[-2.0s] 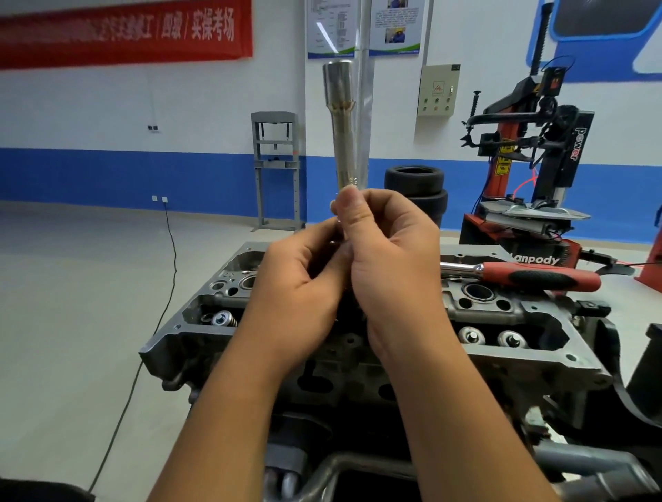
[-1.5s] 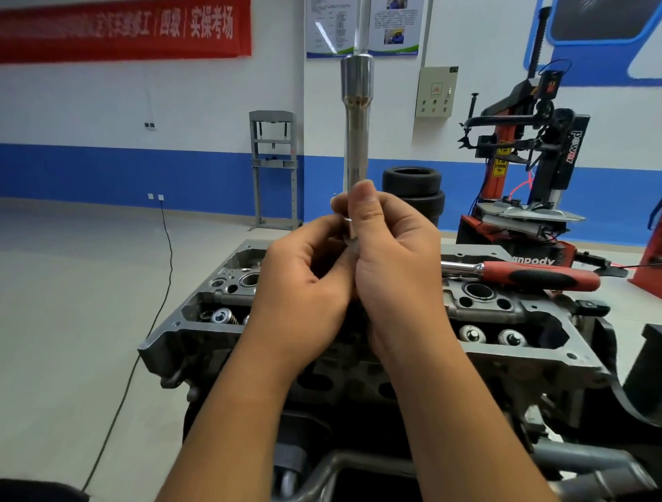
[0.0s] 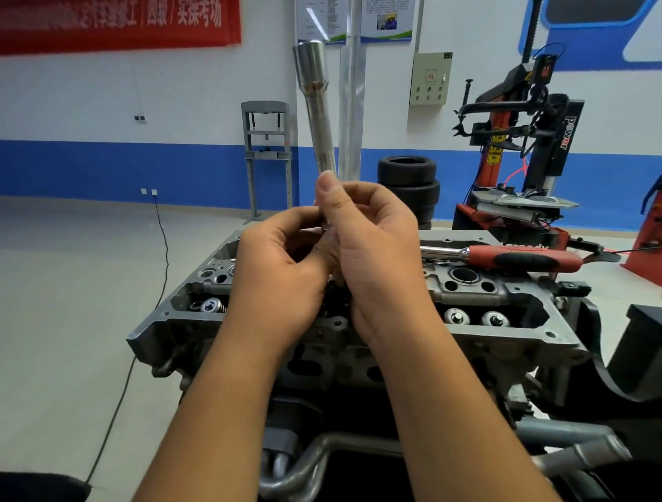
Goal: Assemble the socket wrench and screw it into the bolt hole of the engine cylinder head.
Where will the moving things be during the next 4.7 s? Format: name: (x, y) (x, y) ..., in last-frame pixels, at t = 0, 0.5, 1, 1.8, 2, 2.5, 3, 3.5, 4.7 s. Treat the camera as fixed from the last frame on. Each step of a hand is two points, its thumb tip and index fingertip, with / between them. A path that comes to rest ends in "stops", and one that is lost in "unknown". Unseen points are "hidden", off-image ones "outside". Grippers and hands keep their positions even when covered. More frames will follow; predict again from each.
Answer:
chrome extension bar with socket: (324, 151) (345, 153) (343, 154) (325, 150) (326, 151) (344, 148) (324, 148) (329, 149) (329, 151)
left hand: (340, 228)/(351, 212) (343, 233)/(351, 217) (347, 234)/(349, 221) (342, 231)/(353, 221) (343, 233)/(355, 220) (346, 235)/(363, 221) (345, 230)/(360, 215) (339, 235)/(351, 218) (340, 243)/(341, 219)
right hand: (315, 183)/(318, 202) (314, 186)/(322, 203) (328, 181)/(327, 203) (325, 179)/(310, 215) (326, 178)/(317, 212) (331, 174)/(320, 213) (330, 175)/(327, 203) (316, 180)/(321, 204) (313, 184)/(324, 200)

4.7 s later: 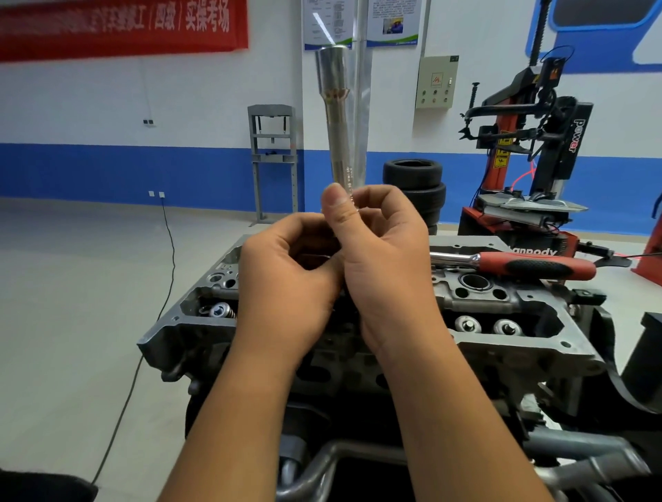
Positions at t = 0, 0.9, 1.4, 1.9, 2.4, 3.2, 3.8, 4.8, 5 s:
chrome extension bar with socket: (340, 157) (356, 157) (354, 158) (341, 160) (339, 160) (339, 158) (344, 159) (354, 158) (352, 158)
left hand: (350, 249)/(351, 225) (352, 243)/(355, 222) (353, 254)/(351, 227) (347, 246)/(344, 225) (347, 244)/(351, 221) (346, 241)/(350, 223) (352, 248)/(347, 226) (352, 231)/(363, 213) (349, 231)/(364, 218)
right hand: (324, 190)/(334, 207) (330, 188)/(339, 204) (329, 187)/(336, 211) (335, 184)/(335, 209) (332, 186)/(332, 210) (339, 178)/(333, 210) (327, 189)/(334, 204) (334, 192)/(338, 205) (333, 191)/(337, 206)

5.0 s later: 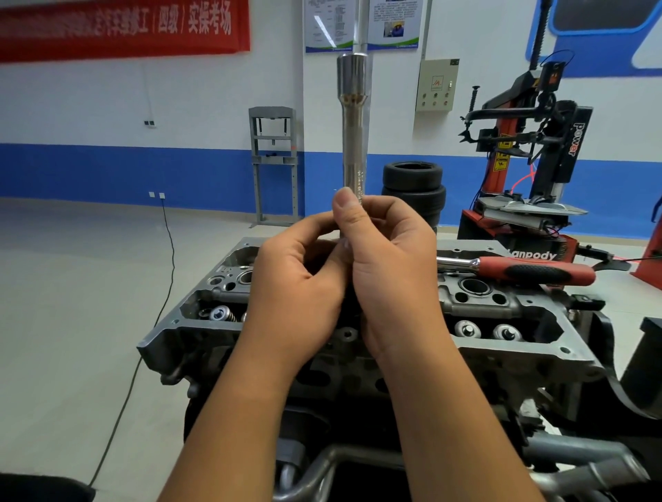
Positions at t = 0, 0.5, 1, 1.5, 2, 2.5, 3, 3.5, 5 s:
chrome extension bar with socket: (353, 162) (347, 163) (341, 163) (342, 164) (345, 163) (347, 164) (350, 163) (352, 166) (335, 164)
left hand: (350, 236)/(365, 223) (357, 238)/(360, 224) (353, 235)/(367, 227) (343, 233)/(364, 229) (349, 238)/(359, 229) (353, 250)/(358, 233) (360, 257)/(372, 239) (358, 282)/(374, 240) (351, 268)/(380, 240)
right hand: (334, 196)/(338, 210) (334, 198)/(338, 210) (339, 195)/(337, 213) (346, 193)/(331, 220) (340, 187)/(326, 213) (332, 194)/(337, 212) (343, 188)/(332, 214) (350, 185)/(330, 218) (338, 188)/(321, 221)

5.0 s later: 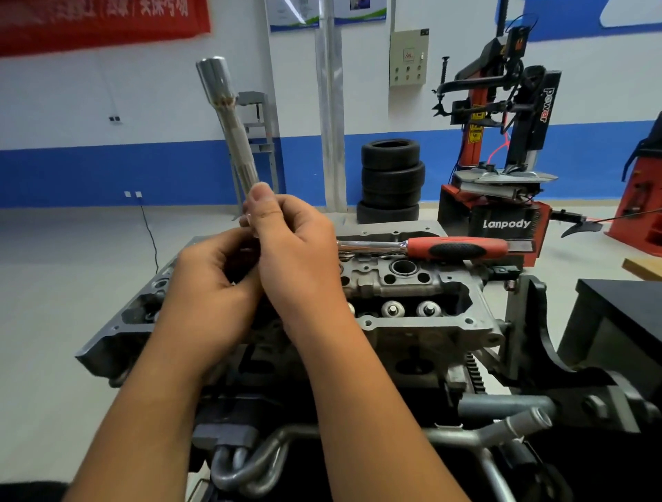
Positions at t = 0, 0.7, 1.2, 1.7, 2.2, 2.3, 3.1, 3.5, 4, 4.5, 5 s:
chrome extension bar with socket: (244, 164) (238, 172) (232, 175) (233, 183) (236, 170) (238, 173) (248, 174) (249, 173) (236, 175) (250, 172) (248, 170)
left hand: (278, 262)/(296, 234) (278, 266)/(275, 235) (274, 264)/(282, 227) (278, 266)/(286, 233) (278, 270)/(280, 234) (282, 269)/(275, 235) (277, 256)/(269, 239) (277, 262)/(273, 241) (280, 256)/(273, 238) (275, 251)/(287, 232) (272, 254)/(281, 228)
right hand: (250, 187)/(241, 220) (239, 202)/(245, 216) (233, 208)/(236, 222) (262, 191)/(238, 224) (246, 194)/(242, 212) (230, 206)/(246, 218) (227, 200)/(241, 215) (224, 199)/(242, 216) (242, 193)/(243, 222) (248, 201)/(246, 213) (255, 188)/(235, 215)

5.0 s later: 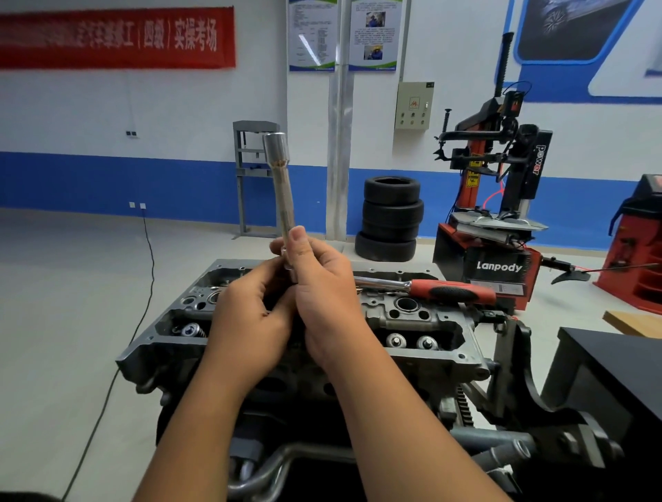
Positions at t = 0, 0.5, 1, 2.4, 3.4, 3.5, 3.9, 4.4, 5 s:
chrome extension bar with socket: (286, 212) (288, 213) (285, 216) (287, 213) (303, 212) (298, 211) (303, 212) (298, 211) (312, 214)
left hand: (297, 283)/(307, 263) (298, 285)/(303, 266) (307, 288)/(301, 275) (306, 294)/(306, 284) (316, 293)/(320, 285) (309, 297)/(317, 286) (311, 300)/(320, 287) (315, 302)/(311, 286) (315, 293)/(320, 287)
right hand: (290, 228)/(270, 249) (285, 230)/(276, 249) (276, 232)/(277, 251) (273, 219)/(284, 248) (291, 219)/(287, 232) (296, 216)/(278, 231) (301, 217)/(287, 234) (296, 219)/(280, 235) (283, 227)/(302, 236)

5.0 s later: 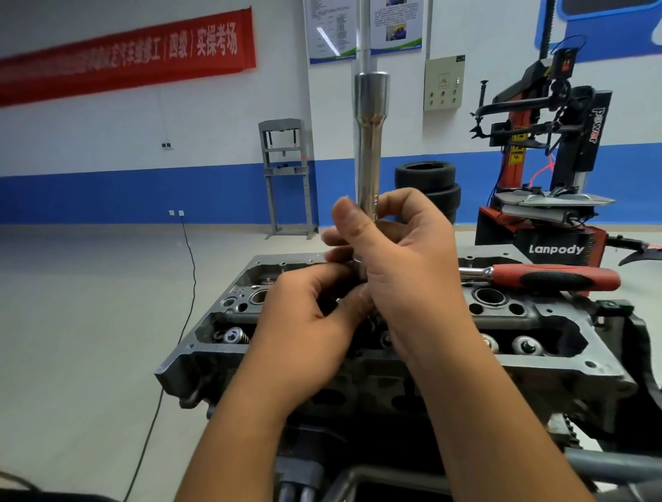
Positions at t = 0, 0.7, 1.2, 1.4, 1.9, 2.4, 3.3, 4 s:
chrome extension bar with socket: (368, 188) (361, 189) (336, 191) (342, 189) (353, 187) (349, 191) (334, 193) (322, 196)
left hand: (376, 287)/(381, 279) (369, 292)/(371, 272) (381, 287)/(369, 283) (359, 290)/(376, 280) (372, 298)/(375, 284) (385, 284)/(368, 275) (359, 279)/(368, 287) (375, 278)/(368, 266)
right hand: (335, 205)/(357, 217) (334, 202)/(343, 221) (330, 209)/(348, 222) (346, 202)/(342, 221) (343, 202)/(334, 226) (399, 174)/(387, 227) (402, 209)/(368, 254) (467, 318)/(443, 317)

